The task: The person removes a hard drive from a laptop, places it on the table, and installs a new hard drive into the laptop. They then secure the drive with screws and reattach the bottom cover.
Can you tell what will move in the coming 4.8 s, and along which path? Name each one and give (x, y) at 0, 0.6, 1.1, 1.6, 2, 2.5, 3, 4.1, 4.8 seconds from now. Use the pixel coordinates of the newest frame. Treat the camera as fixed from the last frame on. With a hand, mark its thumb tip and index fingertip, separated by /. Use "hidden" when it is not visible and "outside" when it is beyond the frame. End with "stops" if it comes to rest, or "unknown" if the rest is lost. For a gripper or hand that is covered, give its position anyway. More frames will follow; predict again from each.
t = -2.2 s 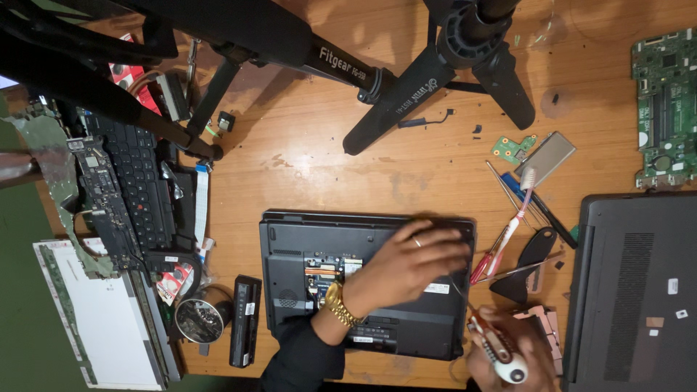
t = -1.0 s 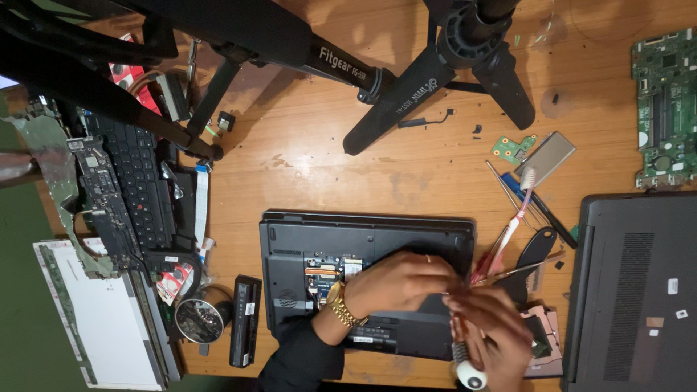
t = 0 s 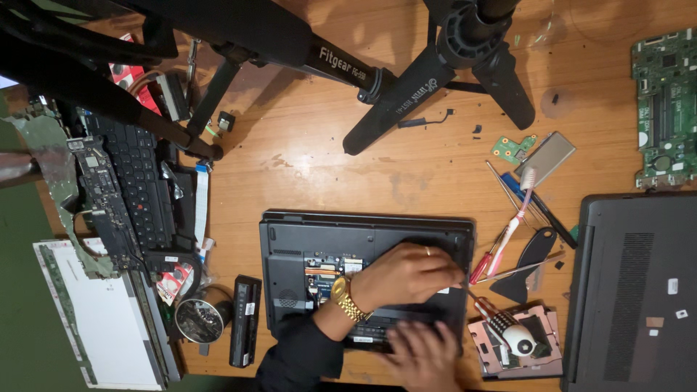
black laptop with open service bay: (368, 283) (362, 251) stops
screwdriver with stars-and-stripes handle: (490, 313) (486, 252) (478, 245) (478, 282) (458, 280) (457, 283) (529, 265) (482, 221) (477, 217)
left hand: (451, 282)/(455, 278) (452, 238)/(456, 236) (445, 227)/(457, 227) (444, 242)/(455, 239) (442, 239)/(449, 240) (443, 234)/(451, 241) (442, 230)/(436, 185) (441, 195)/(459, 193) (450, 198)/(459, 191)
right hand: (379, 348)/(401, 326) (363, 327)/(373, 293) (375, 336)/(391, 300) (460, 276)/(467, 253) (449, 277)/(453, 256) (440, 272)/(459, 256) (507, 250)/(518, 236) (460, 215)/(477, 197) (451, 208)/(475, 192)

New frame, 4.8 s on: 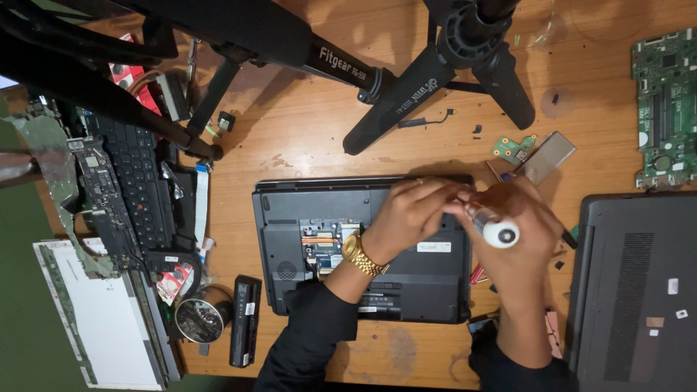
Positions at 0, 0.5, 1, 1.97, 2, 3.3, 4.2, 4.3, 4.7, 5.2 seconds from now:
screwdriver with stars-and-stripes handle: (478, 217) (484, 231) (472, 226) (467, 224) (464, 223) (507, 252) stops
metal tweezers: (495, 174) (495, 174) (495, 174) (495, 174) (495, 174) (495, 174) (495, 174) (502, 189) (443, 250) (391, 304)
pink and white toothbrush: (516, 220) (516, 220) (516, 220) (516, 220) (516, 220) (516, 220) (516, 220) (516, 220) (543, 185) (525, 230)
left hand: (451, 198)/(460, 191) (451, 201)/(465, 190) (451, 209)/(462, 191) (439, 201)/(451, 194) (439, 202)/(450, 195) (343, 263)/(342, 250) (347, 270)/(342, 251) (347, 271)/(342, 251) (343, 270)/(341, 260) (346, 279)/(338, 278)
right hand: (452, 207)/(477, 192) (453, 217)/(476, 194) (458, 222)/(460, 202) (463, 209)/(459, 200) (461, 210)/(458, 201) (530, 272)/(541, 268) (515, 219)/(518, 210) (506, 203)/(514, 197) (513, 210)/(524, 203) (378, 305)/(381, 296)

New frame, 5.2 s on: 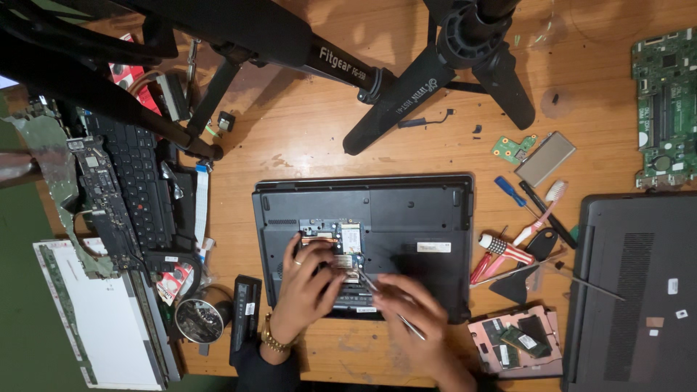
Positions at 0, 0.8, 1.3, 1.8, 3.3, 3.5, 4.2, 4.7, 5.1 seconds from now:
metal tweezers: (392, 305) (387, 291) (385, 287) (392, 292) (393, 298) (395, 292) (392, 295) (385, 288) (383, 285)
left hand: (347, 279)/(339, 279) (345, 255)/(351, 245) (347, 258)/(349, 250) (351, 289)/(339, 269) (373, 317)/(338, 268) stops
right hand: (379, 305)/(382, 296) (375, 290)/(383, 288) (374, 288)/(382, 287) (379, 288)/(389, 287) (380, 291)/(390, 291) (385, 293)/(395, 287) (380, 290)/(382, 281) (373, 286)/(372, 276) (374, 282)/(371, 271)

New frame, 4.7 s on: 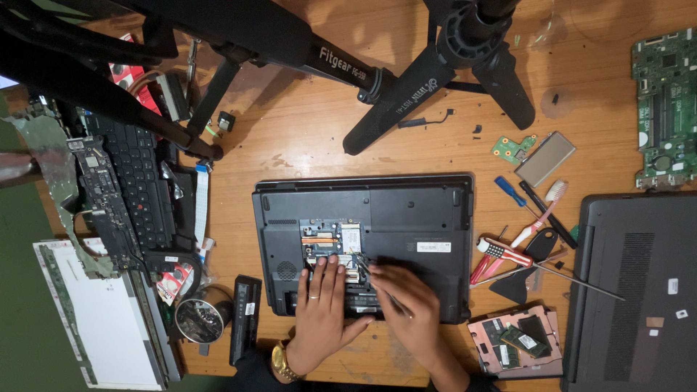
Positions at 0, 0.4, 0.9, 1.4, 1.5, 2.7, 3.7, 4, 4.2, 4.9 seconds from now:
metal tweezers: (386, 289) (384, 285) (387, 291) (386, 293) (386, 293) (380, 298) (376, 303) (374, 303) stops
left hand: (373, 317)/(338, 268) (373, 317)/(338, 268) (373, 317)/(338, 269) (372, 317)/(339, 268) (372, 317)/(339, 269) (371, 317)/(339, 268) (371, 316)/(339, 268) (371, 318)/(339, 268) (368, 315)/(339, 268) (347, 277)/(341, 268)

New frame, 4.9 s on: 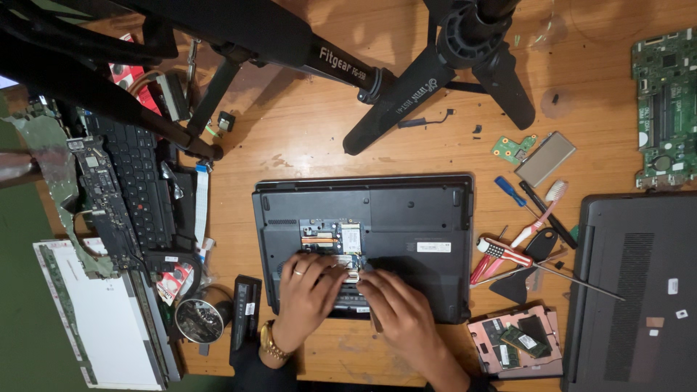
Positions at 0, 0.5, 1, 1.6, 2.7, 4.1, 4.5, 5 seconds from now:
metal tweezers: (370, 305) (367, 307) (368, 307) (370, 307) (390, 289) stops
left hand: (347, 277)/(341, 268) (348, 272)/(345, 252) (343, 274)/(353, 252) (347, 275)/(353, 253) (344, 276)/(352, 252) (350, 292)/(339, 291) stops
right hand: (369, 292)/(365, 283) (370, 298)/(363, 282) (373, 295)/(364, 282) (367, 298)/(366, 282) (376, 286)/(373, 279) (366, 274)/(371, 269) stops

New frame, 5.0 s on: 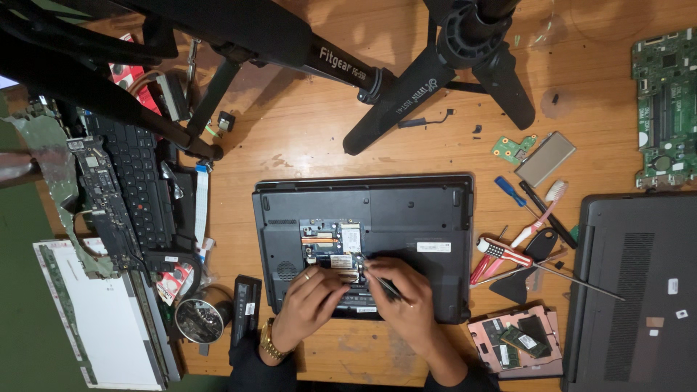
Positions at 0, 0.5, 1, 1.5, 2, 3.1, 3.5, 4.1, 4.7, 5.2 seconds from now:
metal tweezers: (389, 286) (381, 289) (379, 289) (378, 289) (378, 289) (370, 295) (379, 302) (389, 305) (396, 305) (398, 304)
left hand: (348, 290)/(340, 287) (343, 285)/(342, 278) (341, 280)/(339, 264) (345, 279)/(342, 257) (346, 279)/(342, 256) (343, 281)/(352, 253) (359, 286)/(353, 253) stops
right hand: (367, 275)/(371, 270) (368, 276)/(372, 271) (365, 273)/(369, 269) (365, 276)/(369, 270) (364, 276)/(368, 270) (362, 278)/(364, 274) (365, 283)/(368, 279) (372, 286)/(377, 281) (378, 285)/(384, 280) (378, 283)/(386, 279)

